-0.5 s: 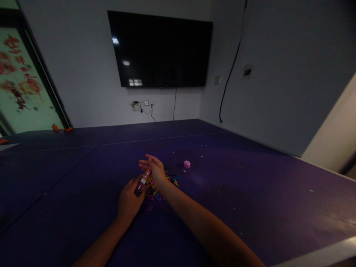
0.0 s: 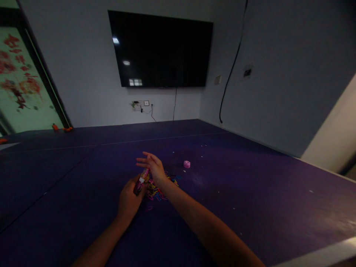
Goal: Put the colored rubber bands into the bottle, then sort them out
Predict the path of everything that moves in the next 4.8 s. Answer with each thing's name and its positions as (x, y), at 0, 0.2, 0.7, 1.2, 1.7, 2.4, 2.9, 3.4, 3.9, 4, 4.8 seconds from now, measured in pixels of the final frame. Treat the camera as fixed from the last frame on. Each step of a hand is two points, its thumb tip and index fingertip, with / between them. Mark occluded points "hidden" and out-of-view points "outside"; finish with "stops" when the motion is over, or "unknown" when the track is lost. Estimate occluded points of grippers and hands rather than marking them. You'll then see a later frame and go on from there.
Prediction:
small clear plastic bottle: (141, 182) (141, 182) (135, 177) (125, 177) (126, 175) (128, 175) (130, 176) (139, 177) (139, 179) (140, 179) (139, 183)
pile of colored rubber bands: (157, 190) (157, 190) (157, 190) (163, 186) (158, 191) (163, 182) (161, 185) (159, 183) (158, 185) (158, 185) (161, 181)
left hand: (146, 184)/(143, 175) (146, 183)/(142, 174) (141, 181)/(135, 174) (132, 179)/(123, 174) (133, 179)/(125, 173) (134, 179)/(129, 175) (136, 180)/(130, 174) (143, 183)/(137, 175) (144, 184)/(138, 177) (144, 184)/(138, 177) (144, 188)/(137, 182)
right hand: (147, 155)/(142, 154) (145, 154)/(138, 152) (143, 152)/(139, 153) (149, 218)/(134, 193) (148, 199)/(142, 182) (144, 203)/(137, 194) (163, 176)/(161, 168) (158, 174)/(158, 167) (157, 180)/(154, 174) (155, 184)/(153, 176) (169, 173)/(173, 192)

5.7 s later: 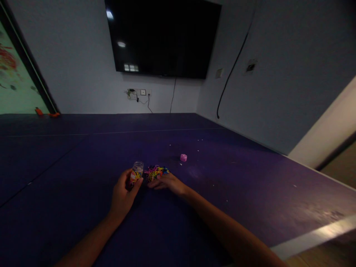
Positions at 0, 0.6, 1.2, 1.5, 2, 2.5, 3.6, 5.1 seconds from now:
small clear plastic bottle: (137, 173) (138, 171) (130, 174) (133, 171) (137, 171) (140, 172) (151, 171) (150, 170)
pile of colored rubber bands: (155, 174) (155, 175) (155, 175) (156, 174) (152, 174) (154, 173) (160, 152) (157, 158)
left hand: (141, 178)/(134, 170) (141, 176)/(136, 169) (138, 177)/(131, 168) (138, 176)/(131, 167) (141, 178)/(135, 168) (143, 178)/(139, 169) (153, 173)/(151, 163) (151, 173)/(149, 163)
right hand: (156, 176)/(150, 189) (165, 167)/(161, 185) (168, 165)/(165, 159) (154, 177)/(159, 162) (153, 172)/(156, 171) (158, 164)/(157, 167) (161, 141)/(160, 149) (158, 143)/(159, 153)

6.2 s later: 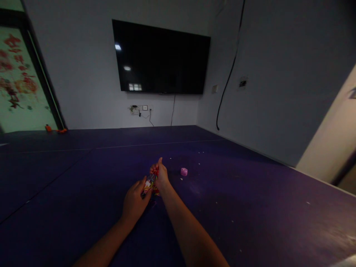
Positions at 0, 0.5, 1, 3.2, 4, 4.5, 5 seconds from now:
pile of colored rubber bands: (154, 174) (151, 174) (150, 175) (149, 175) (151, 182) (149, 183) hidden
right hand: (161, 156)/(157, 167) (157, 157)/(153, 168) (154, 158)/(151, 169) (150, 161)/(146, 167) (147, 169)/(145, 163) (145, 169)/(140, 166) unknown

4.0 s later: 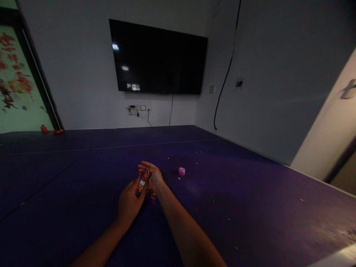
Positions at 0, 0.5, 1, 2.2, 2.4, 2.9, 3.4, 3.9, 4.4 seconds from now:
small clear plastic bottle: (142, 185) (140, 184) (141, 185) (141, 185) (140, 184) (137, 183) (138, 185) (135, 180) (137, 185)
pile of colored rubber bands: (148, 182) (147, 183) hidden (149, 191) stops
left hand: (143, 187)/(143, 178) (142, 187)/(142, 179) (142, 188)/(143, 179) (143, 186)/(142, 177) (143, 186)/(142, 176) (140, 185)/(138, 175) (140, 186)/(139, 177) (141, 183)/(135, 175) (142, 185)/(138, 176)

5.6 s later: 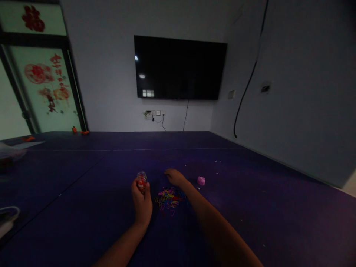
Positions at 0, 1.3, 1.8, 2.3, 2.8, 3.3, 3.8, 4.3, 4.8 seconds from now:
small clear plastic bottle: (142, 181) (141, 181) (142, 181) (142, 182) (141, 181) (142, 181) (149, 180) (164, 190) (163, 191)
pile of colored rubber bands: (169, 200) (169, 200) (162, 200) (167, 200) (159, 202) (158, 197) (166, 191) (175, 171) (172, 175)
left hand: (147, 184)/(140, 179) (147, 185)/(136, 176) (148, 186)/(136, 176) (148, 186)/(135, 175) (147, 186)/(136, 176) (148, 186)/(140, 177) (151, 187)/(146, 175) (162, 196)/(163, 180) (161, 196)/(163, 181)
right hand: (168, 177)/(161, 176) (187, 186)/(184, 182) (165, 186)/(164, 180) (177, 188)/(174, 183) (152, 211)/(155, 189) (164, 194)/(158, 194) (168, 180)/(167, 186) (183, 156)/(178, 165) (175, 157)/(175, 168)

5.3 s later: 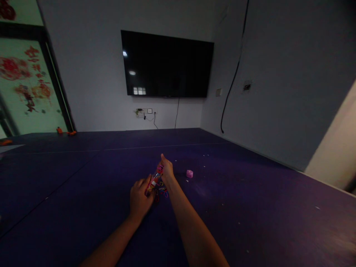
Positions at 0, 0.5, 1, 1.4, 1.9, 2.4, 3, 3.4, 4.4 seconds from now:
pile of colored rubber bands: (160, 171) (158, 171) (159, 172) (158, 172) (158, 173) (157, 174) stops
right hand: (162, 154)/(164, 165) (163, 154)/(164, 165) (163, 155)/(163, 165) (162, 155)/(160, 165) (165, 155)/(162, 169) (164, 157)/(161, 170) (153, 162)/(151, 163) (152, 169)/(150, 163) (154, 167)/(153, 165)

